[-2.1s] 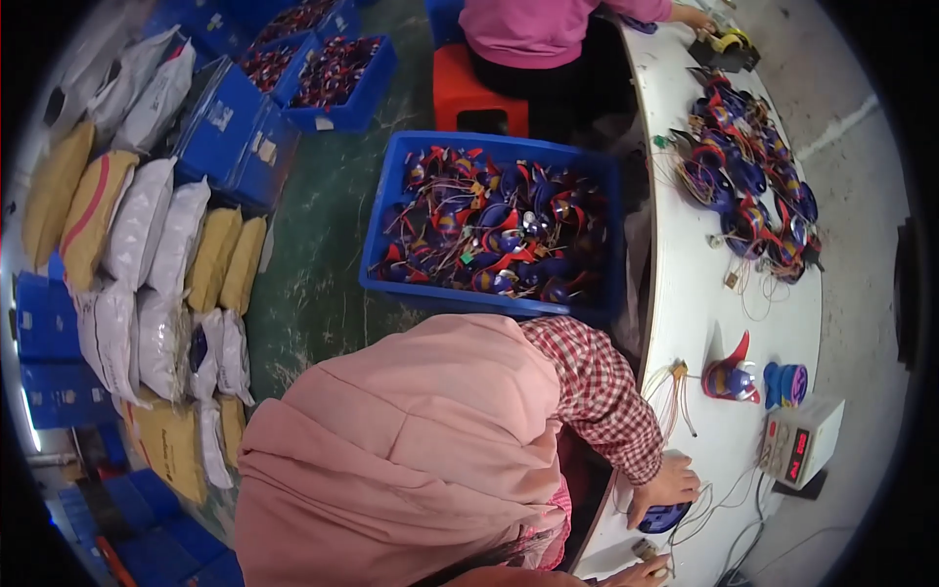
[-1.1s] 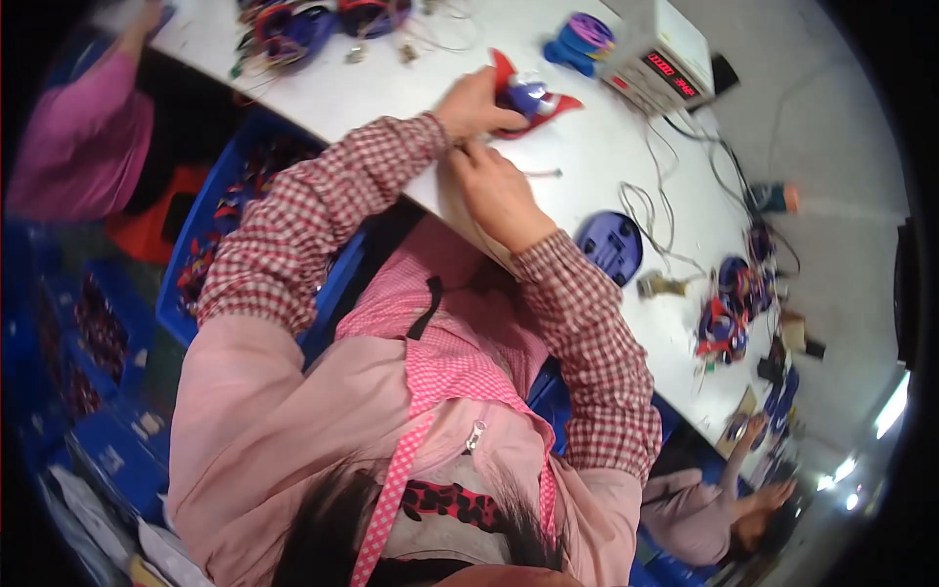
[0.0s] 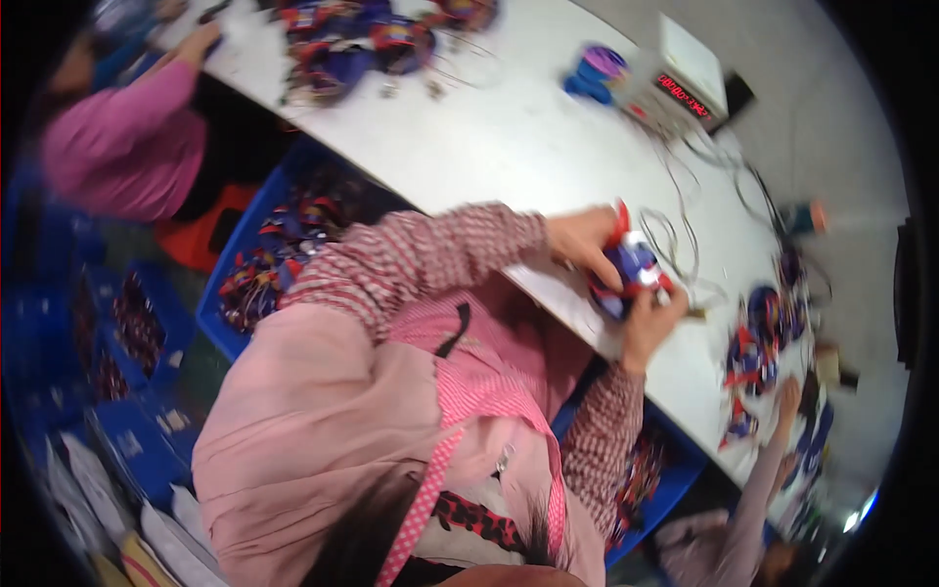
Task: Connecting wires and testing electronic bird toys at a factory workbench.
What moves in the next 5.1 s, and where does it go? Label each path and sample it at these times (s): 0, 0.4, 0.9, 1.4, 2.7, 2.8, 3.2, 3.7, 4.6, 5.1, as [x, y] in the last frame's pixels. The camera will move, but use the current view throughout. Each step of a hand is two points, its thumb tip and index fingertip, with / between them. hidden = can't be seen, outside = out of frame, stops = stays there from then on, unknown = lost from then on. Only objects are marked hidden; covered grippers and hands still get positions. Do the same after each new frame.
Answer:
purple toy head with red wings and wires: [634, 261] [597, 217] [236, 62] [277, 54] hidden hidden hidden hidden hidden hidden
round purple toy base: [613, 298] [586, 274] [269, 73] [281, 68] hidden hidden hidden hidden hidden hidden
purple toy head with red wings and wires: hidden hidden hidden hidden [762, 364] [757, 364] [744, 363] [676, 411] [646, 423] [544, 409]
round purple toy base: hidden hidden hidden hidden hidden hidden hidden [720, 350] [807, 430] [718, 391]
left hand: [615, 288]/[626, 263] [592, 245]/[612, 215] [248, 61]/[250, 54] [290, 36]/[288, 37] [744, 370]/[769, 326] [744, 382]/[767, 333] [720, 373]/[745, 339] [643, 421]/[688, 385] [589, 422]/[675, 383] [475, 384]/[577, 352]
right hand: [651, 283]/[666, 281] [645, 232]/[650, 226] [538, 235]/[558, 217] [529, 265]/[542, 245] [730, 396]/[731, 393] [718, 403]/[720, 400] [717, 420]/[720, 416] [741, 336]/[753, 324] [815, 432]/[816, 415] [738, 368]/[738, 358]

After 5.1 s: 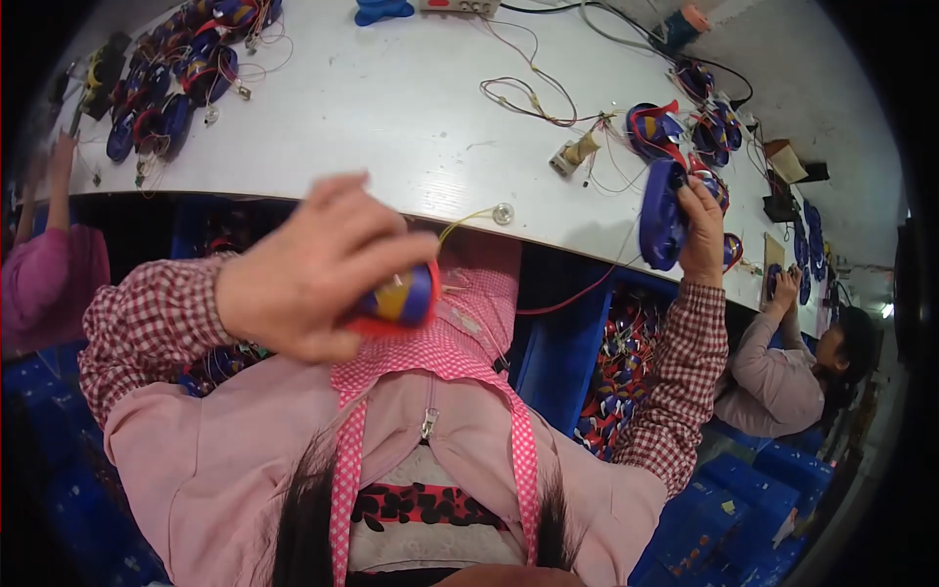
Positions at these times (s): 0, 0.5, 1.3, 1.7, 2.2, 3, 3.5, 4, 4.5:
purple toy head with red wings and wires: [396, 296] [322, 83] [319, 58] [319, 58] [319, 58] [319, 58] [319, 58] [325, 59] [348, 56]
round purple toy base: [663, 214] [475, 154] [448, 119] [460, 125] [460, 130] [439, 124] stops
wired test plug with cylindrical handle: [574, 154] [574, 154] [574, 154] [564, 114] [463, 119] stops
left hand: [348, 311]/[422, 225] [286, 92]/[346, 59] [397, 95]/[413, 66] [439, 96]/[432, 90] [443, 97]/[445, 95] [391, 89]/[390, 78] [317, 179]/[315, 174] [333, 75]/[309, 67] [369, 72]/[314, 51]
right hand: [675, 183]/[670, 173] [504, 119]/[502, 117] [599, 156]/[621, 143] [574, 113]/[574, 106] [458, 129]/[466, 112] [483, 131]/[495, 119] [374, 221]/[362, 203] [363, 218]/[361, 206] [358, 221]/[359, 208]

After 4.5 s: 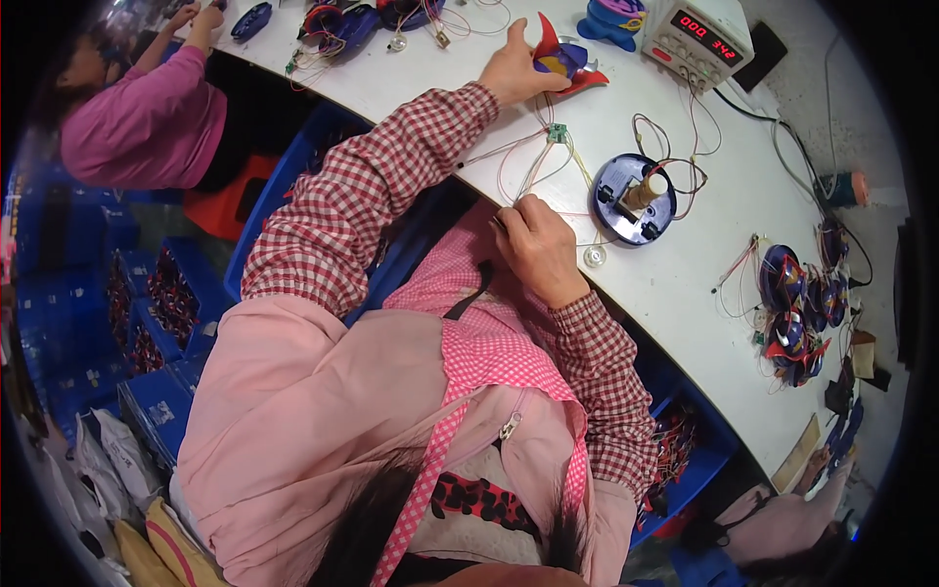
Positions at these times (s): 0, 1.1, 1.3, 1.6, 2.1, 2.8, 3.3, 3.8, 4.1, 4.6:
left hand: [571, 85]/[521, 31] [548, 95]/[529, 74] [526, 89]/[510, 67] [485, 205]/[478, 174] [495, 241]/[498, 222] [499, 228]/[505, 225] [509, 233]/[521, 225] [516, 237]/[526, 231] [520, 236]/[530, 233] [523, 235]/[531, 234]
right hand: [501, 226]/[508, 217] [554, 130]/[567, 135] [557, 131]/[567, 134] [574, 135]/[579, 133] [615, 278]/[624, 268] [614, 273]/[619, 257] [616, 269]/[622, 255] [606, 278]/[625, 259] [535, 263]/[543, 243] [530, 260]/[534, 244]

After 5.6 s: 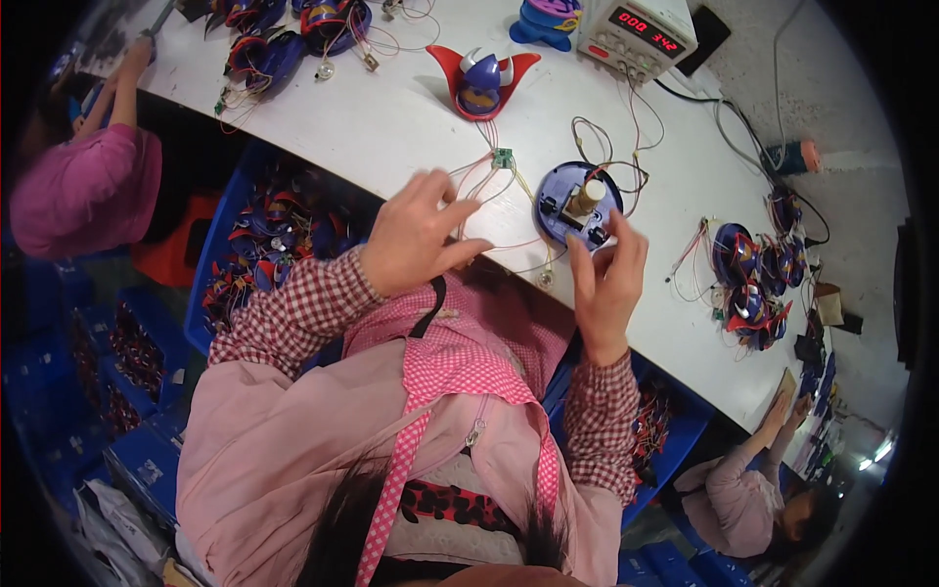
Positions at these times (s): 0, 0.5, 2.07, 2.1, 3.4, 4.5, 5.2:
purple toy head with red wings and wires: [480, 84] [480, 84] [510, 96] [520, 105] [178, 62] [241, 50] hidden
round purple toy base: [578, 207] [579, 199] [560, 228] [560, 228] [194, 55] [261, 70] hidden
wired test plug with cylindrical handle: [584, 200] [591, 198] [653, 252] stops
left hand: [479, 242]/[477, 196] [569, 246]/[576, 159] [517, 108]/[500, 82] [528, 119]/[514, 89] [163, 58]/[170, 36] [233, 17]/[213, 11] [716, 279]/[737, 235]
right hand: [574, 240]/[606, 215] [570, 194]/[587, 188] [537, 182]/[549, 176] [553, 182]/[562, 178] [516, 189]/[534, 159] [526, 269]/[557, 248] [777, 322]/[776, 314]

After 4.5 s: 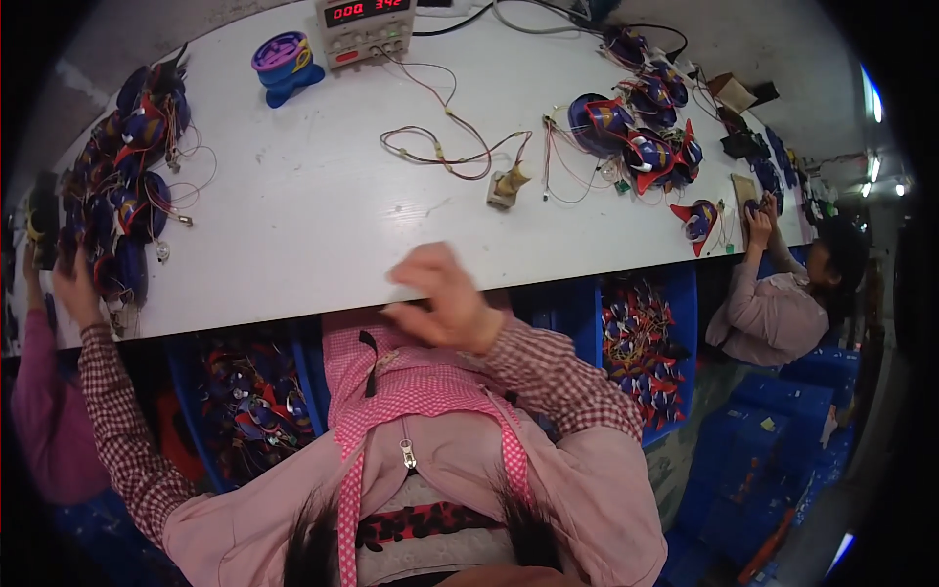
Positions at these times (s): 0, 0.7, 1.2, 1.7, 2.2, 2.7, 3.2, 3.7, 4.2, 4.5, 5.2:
purple toy head with red wings and wires: [606, 119] [617, 120] [581, 68] [476, 84] [364, 120] [256, 176] [256, 181] [253, 193] stops
round purple toy base: [590, 129] [590, 129] [588, 124] [716, 65] [580, 181] [401, 196] [401, 190] [408, 192] [406, 199] [406, 200] [405, 209]
wired test plug with cylindrical handle: [508, 186] [508, 186] [508, 186] [508, 186] [508, 186] [508, 186] [508, 186] [444, 176] [412, 195] [409, 201] [415, 202]
left hand: [80, 251]/[65, 255] [602, 154]/[595, 100] [581, 101]/[550, 67] [651, 3]/outside [348, 134]/outside [300, 183]/[241, 163] [290, 190]/[231, 175] [381, 170]/[368, 159] [379, 174]/[372, 164] [379, 176]/[372, 168] [288, 213]/[284, 193]
right hand: [396, 295]/[400, 265] [685, 150]/[680, 143] [600, 109]/[604, 97] [738, 74]/[732, 70] [617, 113]/[596, 92] [418, 155]/[418, 145] [528, 175]/[543, 149] [460, 165]/[464, 152] [414, 206]/[411, 184] [412, 212]/[410, 190] [429, 212]/[435, 193]

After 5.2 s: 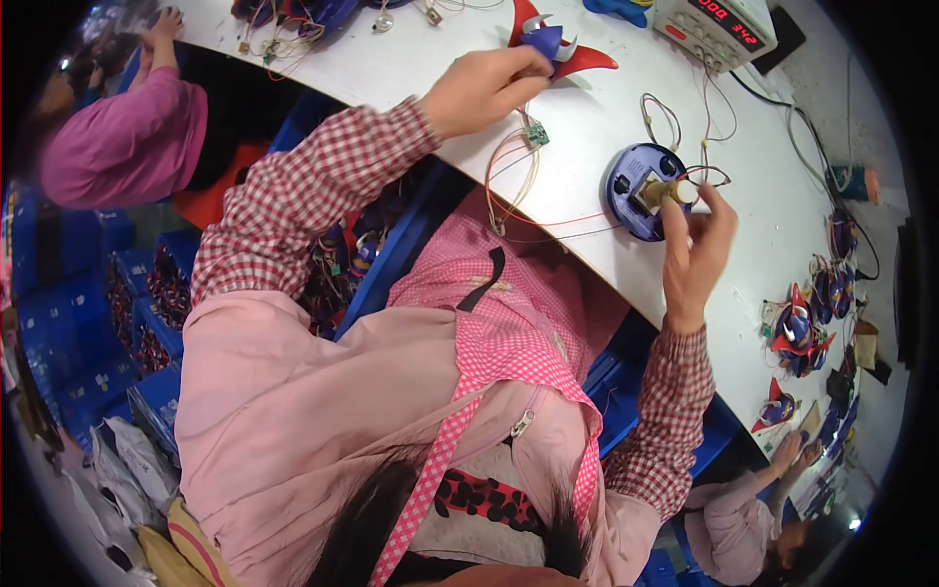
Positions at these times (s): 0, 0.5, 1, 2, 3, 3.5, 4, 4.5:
left hand: [549, 94]/[555, 76] [542, 133]/[542, 114] [554, 129]/[548, 117] [488, 222]/[497, 221] [524, 214]/[523, 223] [543, 194]/[540, 203] [546, 202]/[545, 208] [544, 201]/[546, 208]
right hand: [659, 209]/[676, 200] [498, 241]/[503, 229] [519, 231]/[507, 226] [522, 251]/[514, 249] [562, 191]/[563, 171] [572, 208]/[580, 187] [552, 225]/[558, 214] [553, 224]/[561, 215]

